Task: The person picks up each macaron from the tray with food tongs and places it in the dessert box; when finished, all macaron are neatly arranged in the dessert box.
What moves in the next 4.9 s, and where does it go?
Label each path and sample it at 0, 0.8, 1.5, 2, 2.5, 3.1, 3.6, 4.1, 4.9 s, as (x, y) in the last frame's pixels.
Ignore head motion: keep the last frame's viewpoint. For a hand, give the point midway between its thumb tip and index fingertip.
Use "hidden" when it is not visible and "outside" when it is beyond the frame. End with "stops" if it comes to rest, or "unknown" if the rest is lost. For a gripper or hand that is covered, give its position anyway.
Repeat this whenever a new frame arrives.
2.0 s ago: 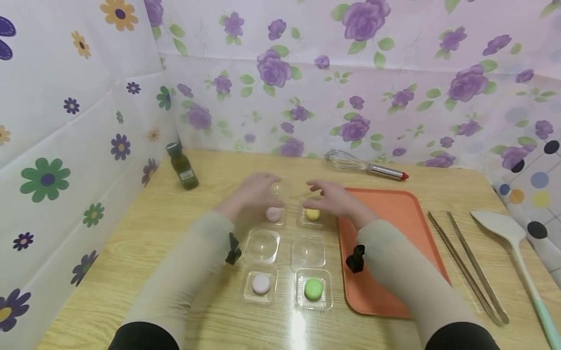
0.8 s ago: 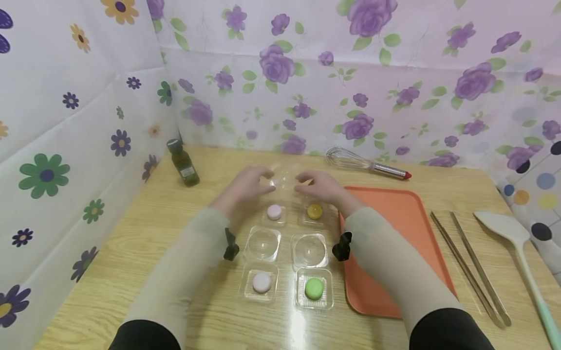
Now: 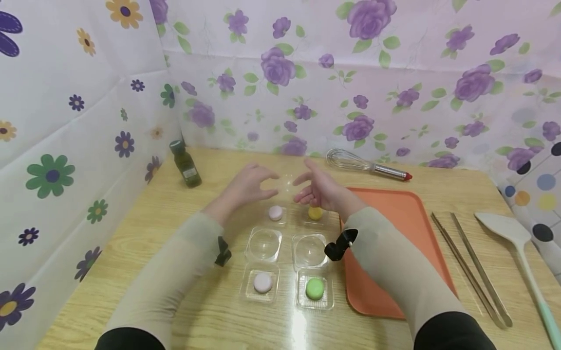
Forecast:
clear plastic dome lid: (288, 184) (283, 189) (278, 189) (275, 199) (274, 210) stops
left hand: (275, 184) (273, 189) (270, 186) (269, 197) (265, 206) (266, 206) (265, 203) (284, 220) (296, 242)
right hand: (296, 172) (291, 178) (282, 188) (279, 201) (277, 211) (277, 212) (290, 202) (318, 219) (319, 248)

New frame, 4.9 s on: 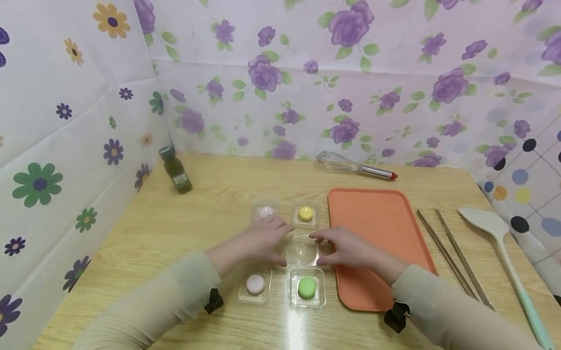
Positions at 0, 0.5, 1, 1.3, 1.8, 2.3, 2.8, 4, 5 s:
clear plastic dome lid: (302, 251) (303, 244) (304, 238) (302, 242) (301, 247) (305, 255) (308, 268) (308, 281) (307, 282)
left hand: (287, 243) (292, 239) (291, 232) (292, 233) (294, 243) (297, 253) (296, 265) (297, 279) (276, 249)
right hand: (309, 247) (312, 239) (315, 228) (316, 229) (309, 240) (312, 254) (313, 268) (311, 281) (298, 253)

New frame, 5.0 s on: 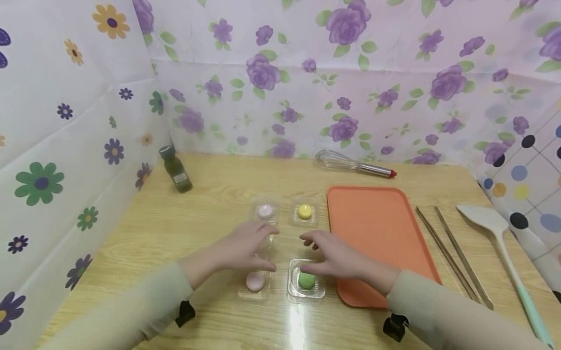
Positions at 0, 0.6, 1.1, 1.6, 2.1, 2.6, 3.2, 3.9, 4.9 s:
clear plastic dome lid: hidden (256, 244) (257, 239) (262, 229) (261, 230) (259, 234) (257, 238) (254, 266) (253, 280)
left hand: (275, 247) (238, 238) (245, 234) (255, 226) (250, 224) (249, 229) (247, 235) (244, 261) (243, 276)
right hand: (297, 250) (270, 243) (267, 235) (272, 224) (271, 217) (267, 224) (265, 238) (261, 263) (259, 277)

